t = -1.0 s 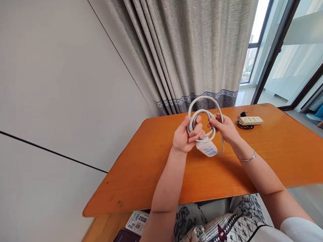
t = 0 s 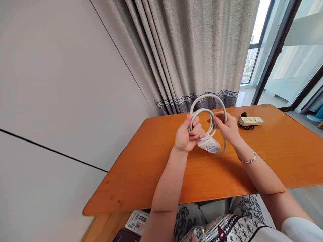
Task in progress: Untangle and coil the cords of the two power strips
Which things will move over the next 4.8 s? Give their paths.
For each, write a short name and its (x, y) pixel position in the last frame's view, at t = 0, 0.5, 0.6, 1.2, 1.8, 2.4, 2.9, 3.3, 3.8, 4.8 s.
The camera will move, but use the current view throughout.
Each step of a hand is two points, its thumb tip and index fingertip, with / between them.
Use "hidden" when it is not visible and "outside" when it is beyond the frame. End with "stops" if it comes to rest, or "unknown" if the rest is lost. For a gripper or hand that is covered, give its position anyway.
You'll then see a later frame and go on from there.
white power strip with blue sockets and white cord: (208, 143) (208, 144) (208, 145) (208, 146) (208, 148) (204, 140) (192, 130) (173, 126) (188, 114) (213, 154)
left hand: (185, 113)/(192, 126) (189, 116)/(190, 130) (190, 116)/(191, 130) (199, 115)/(198, 131) (199, 115)/(202, 132) (181, 111)/(185, 123) (157, 108)/(169, 120) (148, 111)/(162, 119) unknown
right hand: (211, 117)/(211, 117) (214, 115)/(213, 118) (215, 115)/(212, 115) (214, 116)/(213, 119) (215, 116)/(213, 119) (219, 109)/(213, 112) (204, 133)/(198, 128) (204, 135)/(197, 127) (205, 143)/(198, 138) (217, 121)/(214, 125)

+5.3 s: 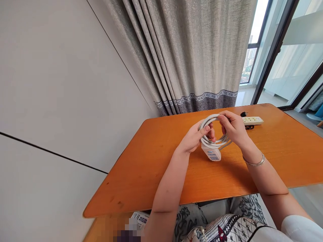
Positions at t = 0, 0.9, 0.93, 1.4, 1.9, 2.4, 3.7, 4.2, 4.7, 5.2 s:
white power strip with blue sockets and white cord: (212, 151) (213, 149) (213, 149) (194, 135) (183, 120) (210, 144) (196, 143) (201, 139) (198, 132) (209, 125)
left hand: (210, 126)/(211, 128) (191, 112)/(196, 130) (190, 112)/(195, 129) (147, 107)/(162, 123) (172, 112)/(183, 126) (206, 121)/(209, 135) (201, 118)/(199, 122) (178, 108)/(182, 117) (183, 112)/(183, 115) (201, 120)/(203, 123)
right hand: (216, 115)/(215, 122) (216, 114)/(208, 122) (216, 113)/(208, 122) (209, 129)/(203, 122) (211, 148)/(199, 134) (214, 139)/(203, 134) (215, 113)/(213, 125) (204, 136)/(194, 135) (209, 138)/(201, 127) (216, 116)/(215, 100)

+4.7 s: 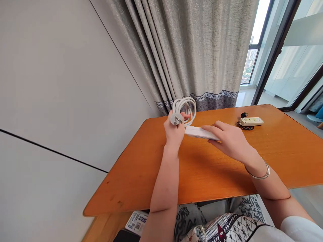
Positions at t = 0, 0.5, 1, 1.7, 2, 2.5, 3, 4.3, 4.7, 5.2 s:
white power strip with blue sockets and white cord: (199, 132) (210, 125) (210, 123) (212, 116) (212, 116) (213, 113) (206, 117) (210, 119) (225, 133) hidden
left hand: (184, 112)/(184, 115) (202, 120)/(204, 123) (198, 114)/(202, 119) (207, 128)/(200, 111) (200, 129)/(196, 112) (185, 116)/(198, 120) (183, 116)/(190, 124) (195, 117)/(191, 108) (214, 125)/(216, 124) (217, 149)/(217, 145)
right hand: (210, 138)/(202, 128) (217, 116)/(215, 100) (214, 119)/(213, 108) (217, 113)/(219, 111) (217, 114)/(219, 112) (218, 112)/(223, 110) (212, 117)/(216, 113) (215, 117)/(219, 114) (230, 130)/(231, 126) unknown

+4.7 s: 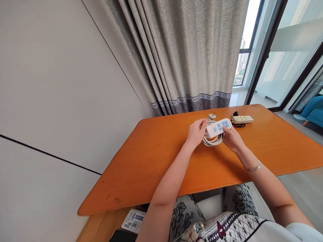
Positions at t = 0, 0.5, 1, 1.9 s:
white power strip with blue sockets and white cord: (218, 129) hidden hidden (261, 139)
left hand: (208, 122)/(209, 121) (211, 145)/(211, 142) (207, 148)/(209, 146) (199, 141)/(201, 138)

